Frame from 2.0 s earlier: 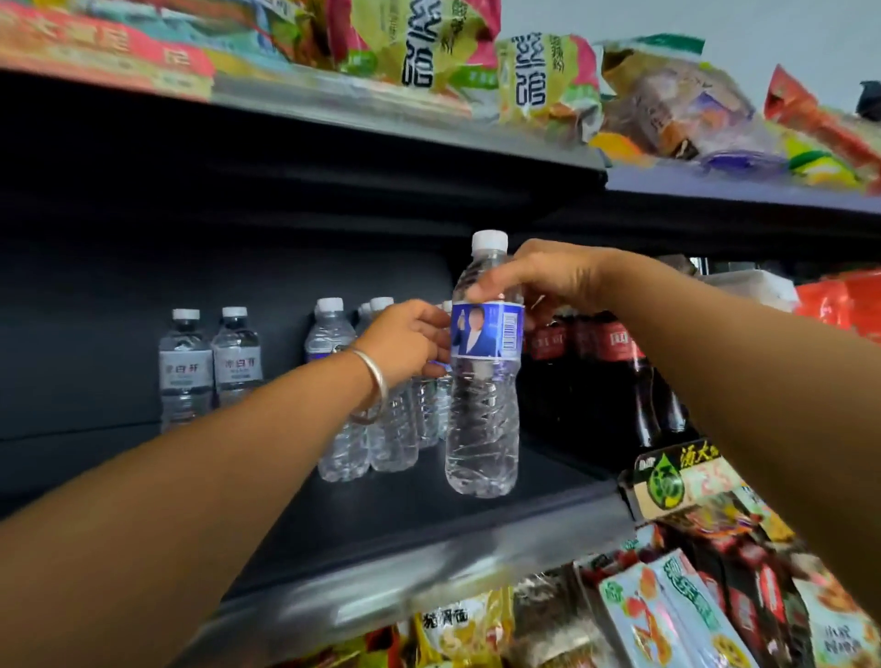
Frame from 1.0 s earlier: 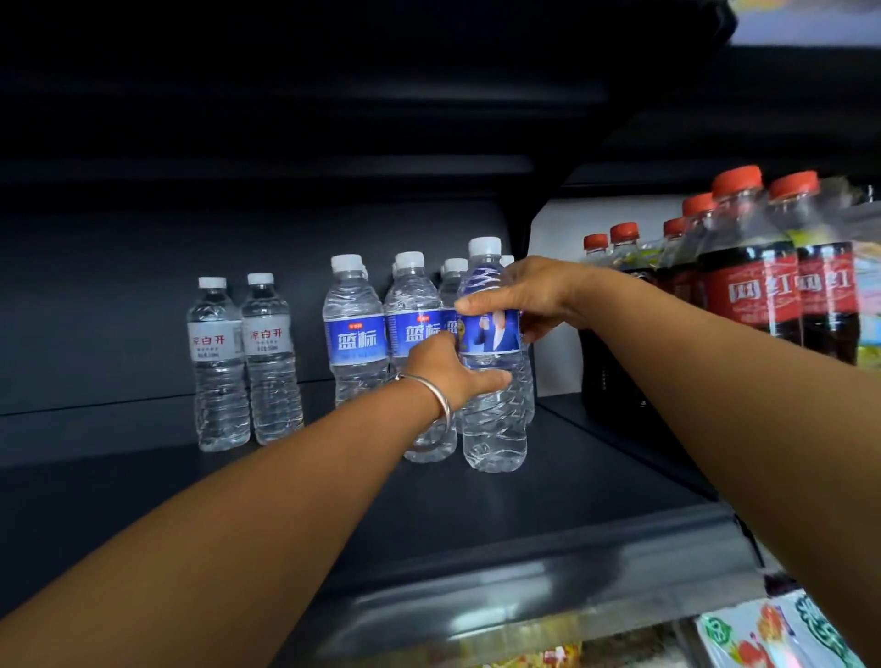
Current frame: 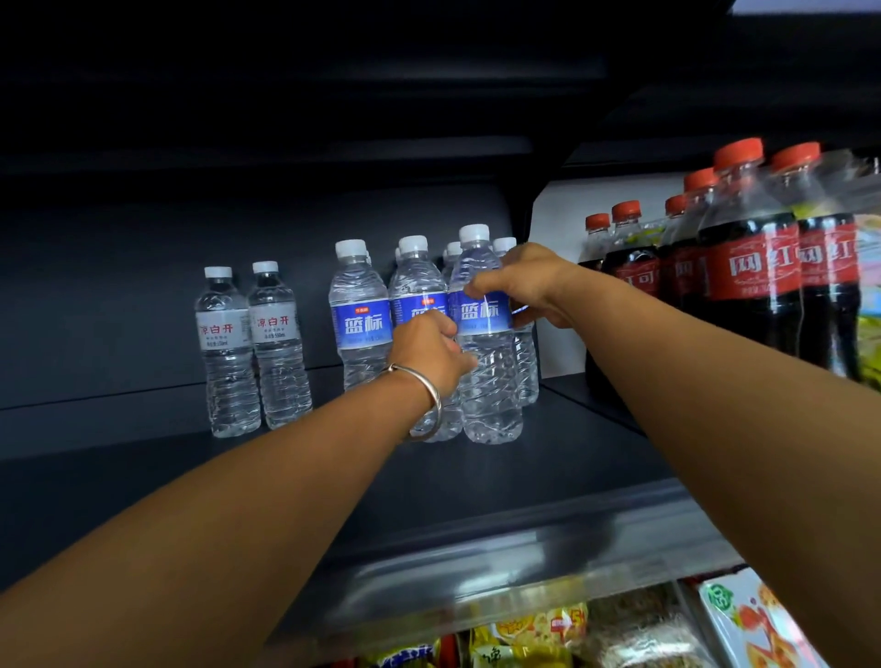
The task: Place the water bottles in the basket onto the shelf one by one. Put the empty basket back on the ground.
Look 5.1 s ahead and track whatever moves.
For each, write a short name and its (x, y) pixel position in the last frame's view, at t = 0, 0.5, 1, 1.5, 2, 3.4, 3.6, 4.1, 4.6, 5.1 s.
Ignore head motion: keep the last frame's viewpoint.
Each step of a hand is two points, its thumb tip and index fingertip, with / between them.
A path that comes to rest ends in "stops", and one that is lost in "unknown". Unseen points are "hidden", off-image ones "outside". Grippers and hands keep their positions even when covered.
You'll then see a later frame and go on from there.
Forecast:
blue-label water bottle: (485, 337) (483, 335) (480, 333) (479, 332) (444, 357) hidden hidden hidden hidden hidden
left hand: (475, 355)/(456, 332) (471, 367)/(456, 338) (466, 371)/(455, 340) (465, 375)/(458, 348) (522, 480)/(510, 400) outside outside outside outside outside
right hand: (462, 293)/(483, 286) (463, 297)/(480, 278) (456, 294)/(480, 282) (463, 302)/(497, 274) (557, 432)/(569, 333) outside outside outside outside unknown

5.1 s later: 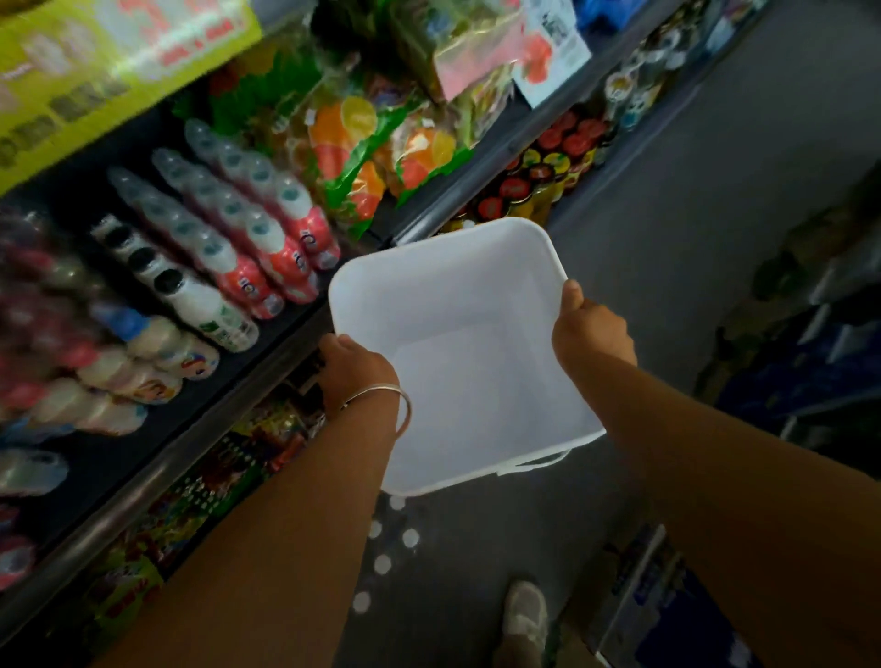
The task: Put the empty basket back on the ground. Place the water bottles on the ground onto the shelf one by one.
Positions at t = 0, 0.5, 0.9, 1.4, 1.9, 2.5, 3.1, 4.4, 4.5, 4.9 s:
white plastic basket: (463, 354) (586, 249) (625, 231) (610, 249) (601, 260) stops
left hand: (335, 334)/(330, 341) (506, 183)/(494, 197) (574, 152)/(565, 164) (578, 185)/(571, 193) (573, 197)/(567, 201) (583, 206)/(568, 194) (603, 212)/(595, 191) (467, 384)/(482, 364) stops
right hand: (572, 280)/(564, 314) (729, 197)/(718, 213) (751, 198)/(731, 222) (695, 235)/(677, 257) (672, 253)/(658, 269) (658, 258)/(657, 266) (628, 220)/(652, 206) (500, 405)/(501, 365) (495, 404)/(497, 365) (487, 404)/(494, 381)

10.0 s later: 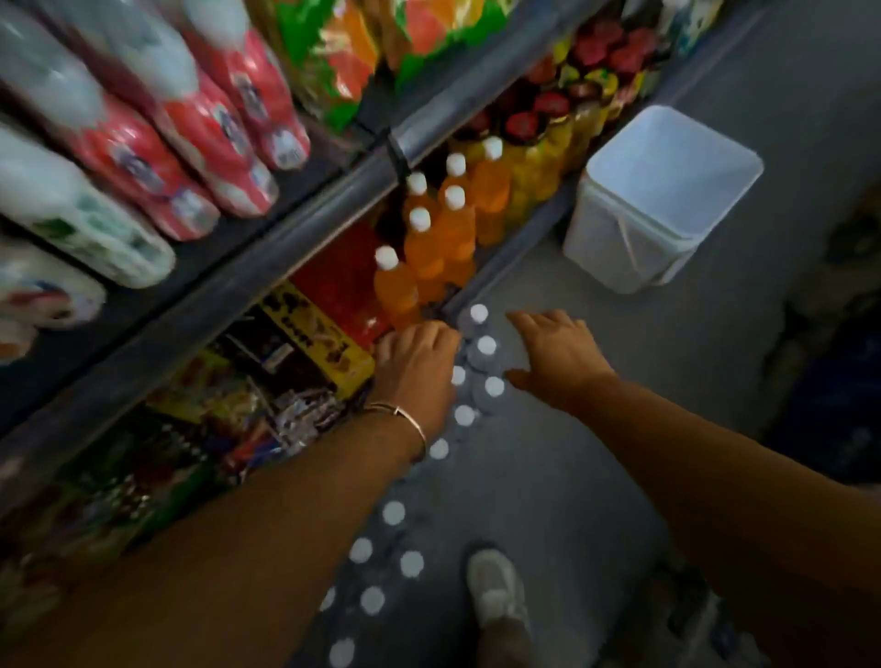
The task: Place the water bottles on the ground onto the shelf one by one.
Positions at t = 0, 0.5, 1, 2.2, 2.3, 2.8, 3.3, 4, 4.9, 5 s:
blue-label water bottle: (490, 394) (489, 397) (509, 369) hidden hidden hidden hidden hidden hidden hidden
left hand: (452, 366)/(458, 329) (460, 391)/(470, 359) (462, 364)/(468, 335) unknown
right hand: (502, 366)/(509, 306) (482, 413)/(491, 374) (492, 380)/(507, 337) unknown

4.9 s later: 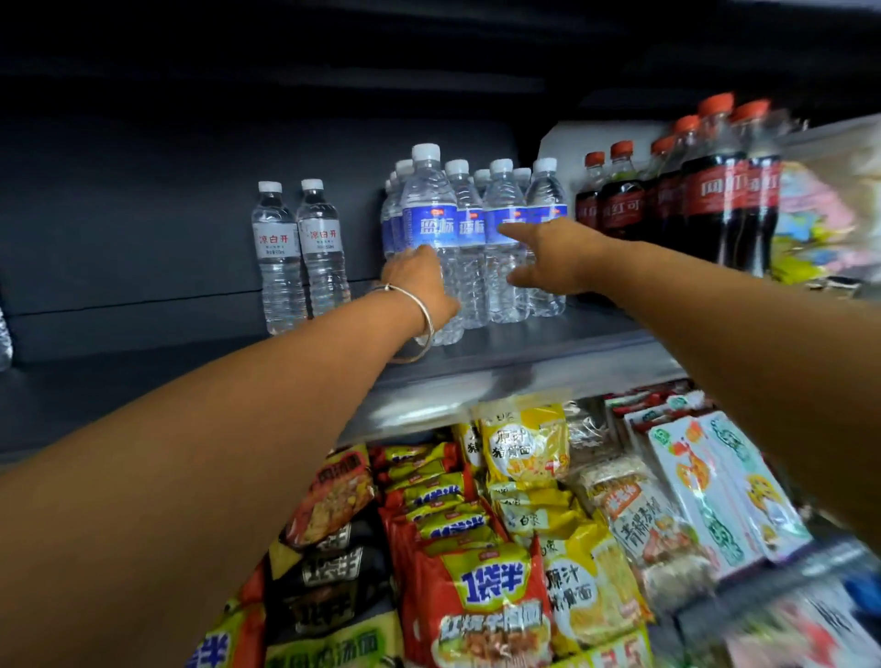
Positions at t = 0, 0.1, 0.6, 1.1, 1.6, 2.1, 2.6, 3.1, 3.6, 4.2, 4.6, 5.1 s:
blue-label water bottle: outside outside outside outside outside outside outside outside (622, 202) (508, 239) (502, 241) (490, 243)
left hand: (460, 305)/(429, 271) (492, 318)/(467, 275) outside/(682, 616) outside outside outside outside (735, 484)/(702, 415) (575, 254)/(553, 229) (495, 275)/(476, 265) (489, 283)/(472, 270) (484, 290)/(471, 272)
right hand: (505, 273)/(502, 219) (536, 301)/(524, 241) (766, 662)/(740, 578) outside outside outside outside (800, 373)/(869, 391) (575, 135)/(612, 150) (470, 187)/(513, 197) (467, 196)/(491, 215) (457, 205)/(491, 209)

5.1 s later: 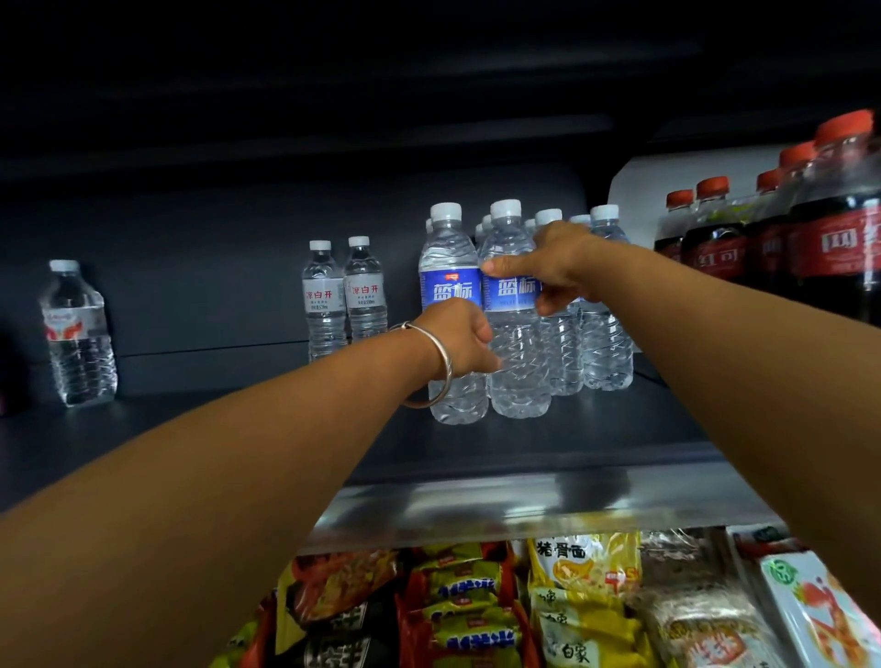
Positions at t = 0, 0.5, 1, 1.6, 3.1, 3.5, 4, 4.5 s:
blue-label water bottle: outside outside outside outside outside outside outside (794, 300)
left hand: (505, 366)/(494, 342) (531, 365)/(520, 347) (678, 624)/(650, 502) outside outside outside outside (752, 364)/(720, 350)
right hand: (478, 268)/(527, 268) (523, 282)/(553, 284) (709, 602)/(713, 470) outside outside outside outside (746, 229)/(745, 240)

